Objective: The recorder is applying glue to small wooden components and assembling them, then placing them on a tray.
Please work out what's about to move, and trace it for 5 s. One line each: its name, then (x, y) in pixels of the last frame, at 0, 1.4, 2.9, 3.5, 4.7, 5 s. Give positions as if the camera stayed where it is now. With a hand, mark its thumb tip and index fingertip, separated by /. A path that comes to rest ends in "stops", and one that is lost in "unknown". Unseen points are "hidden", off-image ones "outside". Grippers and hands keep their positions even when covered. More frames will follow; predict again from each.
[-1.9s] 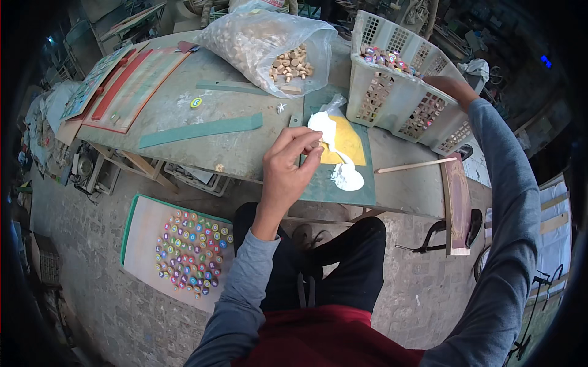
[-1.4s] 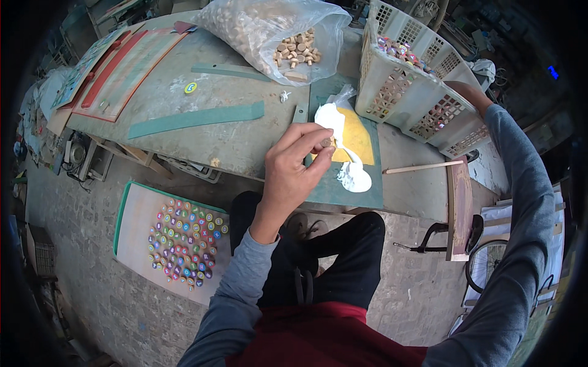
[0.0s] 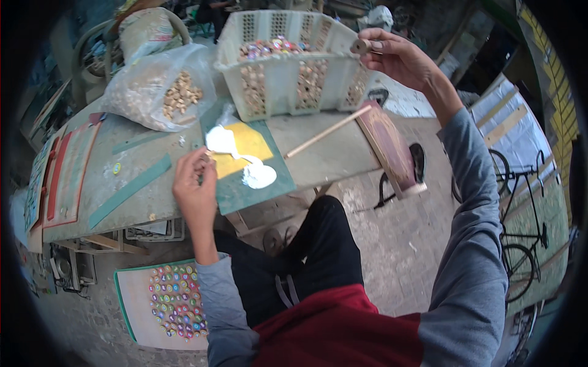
small wooden peg: (208, 154) (202, 163) (206, 160) (189, 160) (282, 232) (286, 229)
long wooden glue stick: (328, 131) (328, 131) (328, 131) (325, 132) (348, 212) (341, 229)
wooden disc with red X face: (359, 47) (389, 142) hidden hidden (382, 150) (382, 150)
left hand: (211, 165)/(207, 151) (205, 169)/(203, 152) (209, 172)/(204, 154) (189, 171)/(183, 156) (278, 239)/(277, 223) (283, 235)/(284, 223)
right hand: (376, 46)/(362, 37) (391, 145)/(387, 138) (392, 139)/(386, 130) (351, 137)/(342, 127) (354, 215)/(340, 207) (338, 227)/(329, 222)

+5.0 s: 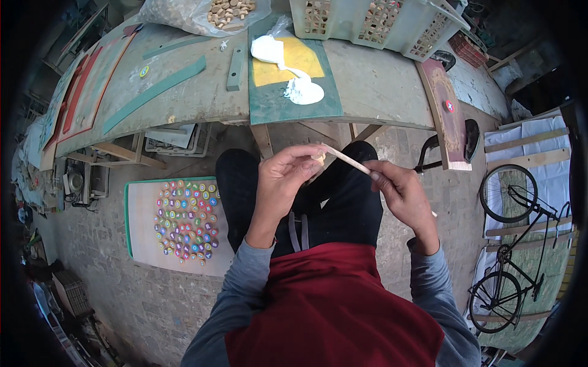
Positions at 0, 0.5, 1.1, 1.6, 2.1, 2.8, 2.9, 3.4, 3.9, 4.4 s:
small wooden peg: (319, 159) (296, 146) (270, 146) (276, 154) (277, 153) (280, 150) (281, 151) stops
long wooden glue stick: (378, 177) (376, 180) (432, 107) (409, 130) (401, 137) (389, 134) (386, 140) (367, 168) stops
left hand: (314, 164)/(319, 151) (296, 151)/(298, 145) (262, 153)/(265, 138) (270, 161)/(268, 140) (271, 163)/(271, 142) (276, 161)/(275, 139) (274, 161)/(274, 135) (276, 164)/(275, 138) (278, 163)/(273, 139) (283, 166)/(276, 141)
right hand: (376, 173)/(367, 165) (375, 177)/(370, 169) (438, 121)/(424, 101) (399, 123)/(387, 108) (381, 127)/(371, 118) (408, 134)/(391, 121) (403, 138)/(386, 126) (373, 165)/(357, 158) (366, 171)/(351, 165) (367, 167)/(352, 161)

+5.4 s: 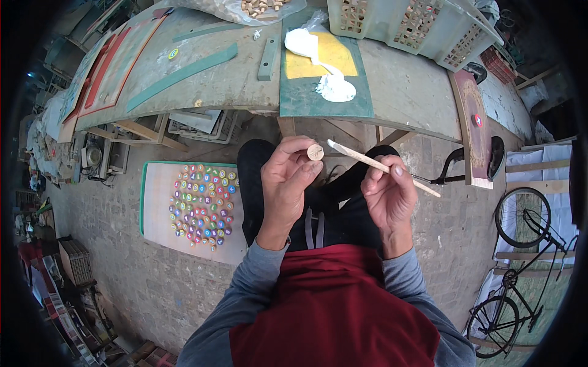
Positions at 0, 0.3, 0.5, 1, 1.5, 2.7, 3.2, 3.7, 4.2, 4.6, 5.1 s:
small wooden peg: (315, 152) (316, 154) (318, 154) (320, 156) (319, 155) (320, 156) (323, 158) (325, 162) (304, 151) (305, 150) (309, 152)
long wooden glue stick: (385, 169) (387, 172) (386, 173) (395, 177) (403, 180) (395, 177) (391, 179) (389, 176) (391, 174) (378, 177) (378, 179)
left hand: (317, 165)/(313, 142) (317, 166)/(315, 143) (319, 168)/(316, 143) (319, 167)/(318, 144) (319, 167)/(311, 151) (319, 166)/(313, 150) (322, 169)/(315, 149) (325, 172)/(313, 152) (301, 163)/(302, 131) (294, 156)/(301, 139) (297, 159)/(304, 142)
right hand: (398, 167)/(385, 161) (397, 170)/(385, 163) (396, 172)/(384, 165) (401, 177)/(388, 169) (408, 182)/(394, 174) (405, 174)/(393, 169) (395, 175)/(381, 170) (396, 172)/(383, 168) (404, 171)/(392, 167) (385, 175)/(371, 166) (379, 178)/(366, 167)

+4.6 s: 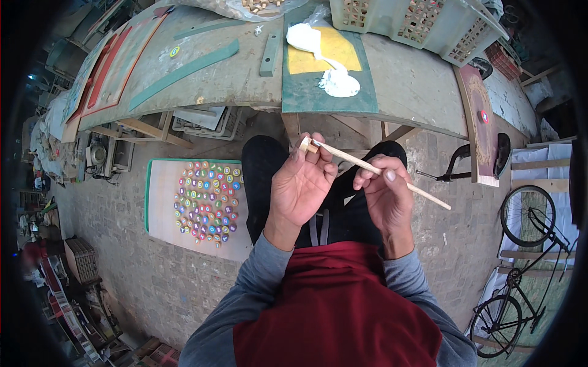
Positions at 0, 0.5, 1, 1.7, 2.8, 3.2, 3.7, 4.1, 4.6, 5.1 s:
small wooden peg: (308, 146) (312, 148) (312, 147) (314, 151) (299, 141) (299, 139) (311, 151) (315, 156) (323, 158) (311, 167)
long wooden glue stick: (382, 173) (383, 176) (385, 178) (383, 174) (384, 167) (387, 171) (382, 177) (363, 189) (370, 192) (442, 156)
left hand: (297, 153)/(304, 135) (300, 156)/(307, 138) (299, 155)/(307, 126) (306, 162)/(304, 128) (287, 146)/(301, 125) (285, 143)/(305, 125) (302, 159)/(302, 128) (315, 169)/(292, 130) (321, 168)/(293, 136) (308, 176)/(306, 155)
right hand: (390, 171)/(376, 162) (383, 174)/(371, 163) (386, 177)/(374, 164) (390, 172)/(376, 163) (401, 165)/(381, 156) (400, 171)/(382, 157) (358, 173)/(359, 155) (342, 193)/(340, 159) (349, 193)/(348, 161) (429, 139)/(429, 110)

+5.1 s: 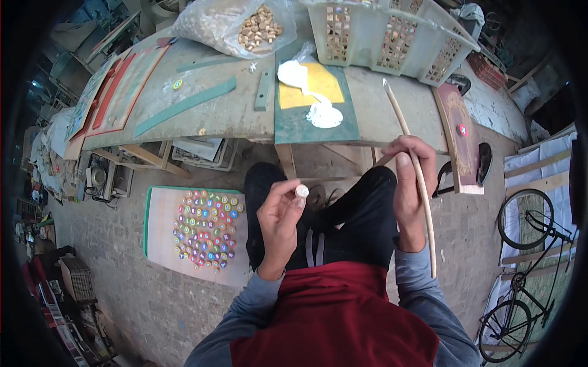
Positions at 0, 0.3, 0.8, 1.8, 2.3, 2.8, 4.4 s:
small wooden peg: (301, 191) (292, 201) (272, 200) (287, 196) (311, 187) (302, 180) hidden
long wooden glue stick: (418, 171) (384, 131) (354, 73) (337, 78) (337, 78) (337, 78) (342, 69)
wooden disc with red X face: (462, 129) (462, 129) (462, 129) (466, 128) (467, 128) (440, 127) hidden
left hand: (299, 200)/(297, 181) (290, 208)/(288, 192) (270, 207)/(261, 181) (285, 201)/(285, 180) (307, 194)/(301, 156) (301, 189)/(286, 151) unknown
right hand: (405, 157)/(403, 131) (396, 138)/(374, 122) (347, 71)/(343, 64) (455, 118)/(450, 107) (466, 132)/(466, 125) (443, 140)/(440, 121) (349, 80)/(342, 69)

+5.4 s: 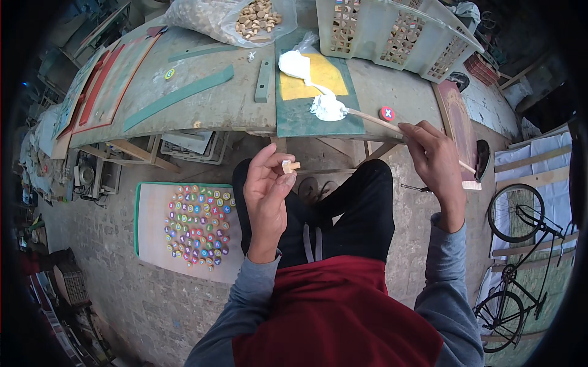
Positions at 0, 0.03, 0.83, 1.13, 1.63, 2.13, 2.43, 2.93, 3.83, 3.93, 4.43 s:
small wooden peg: (290, 166) (290, 166) (281, 144) (286, 145) (290, 149) (294, 151) (287, 155) (273, 169) (319, 166) (325, 168) (333, 172)
long wooden glue stick: (413, 136) (411, 135) (361, 160) (353, 162) (352, 165) (357, 159) (379, 122) (386, 82) (390, 86) stops
wooden disc with red X face: (387, 114) (387, 114) (387, 114) (387, 114) (387, 114) (387, 114) (387, 114) (387, 114) (357, 161) (351, 162) (348, 169)
left hand: (290, 177)/(273, 144) (290, 176)/(272, 144) (278, 160)/(269, 122) (281, 162)/(273, 123) (285, 165)/(276, 125) (287, 167)/(282, 128) (284, 170)/(276, 133) (269, 181)/(259, 149) (315, 178)/(295, 139) (320, 179)/(300, 141) (327, 183)/(310, 146)
right hand: (411, 140)/(405, 130) (411, 140)/(405, 130) (383, 175)/(377, 156) (371, 175)/(365, 158) (368, 176)/(365, 160) (374, 172)/(372, 157) (388, 140)/(386, 128) (382, 78)/(378, 76) (366, 176)/(361, 146) (360, 175)/(355, 144) (358, 181)/(351, 152)

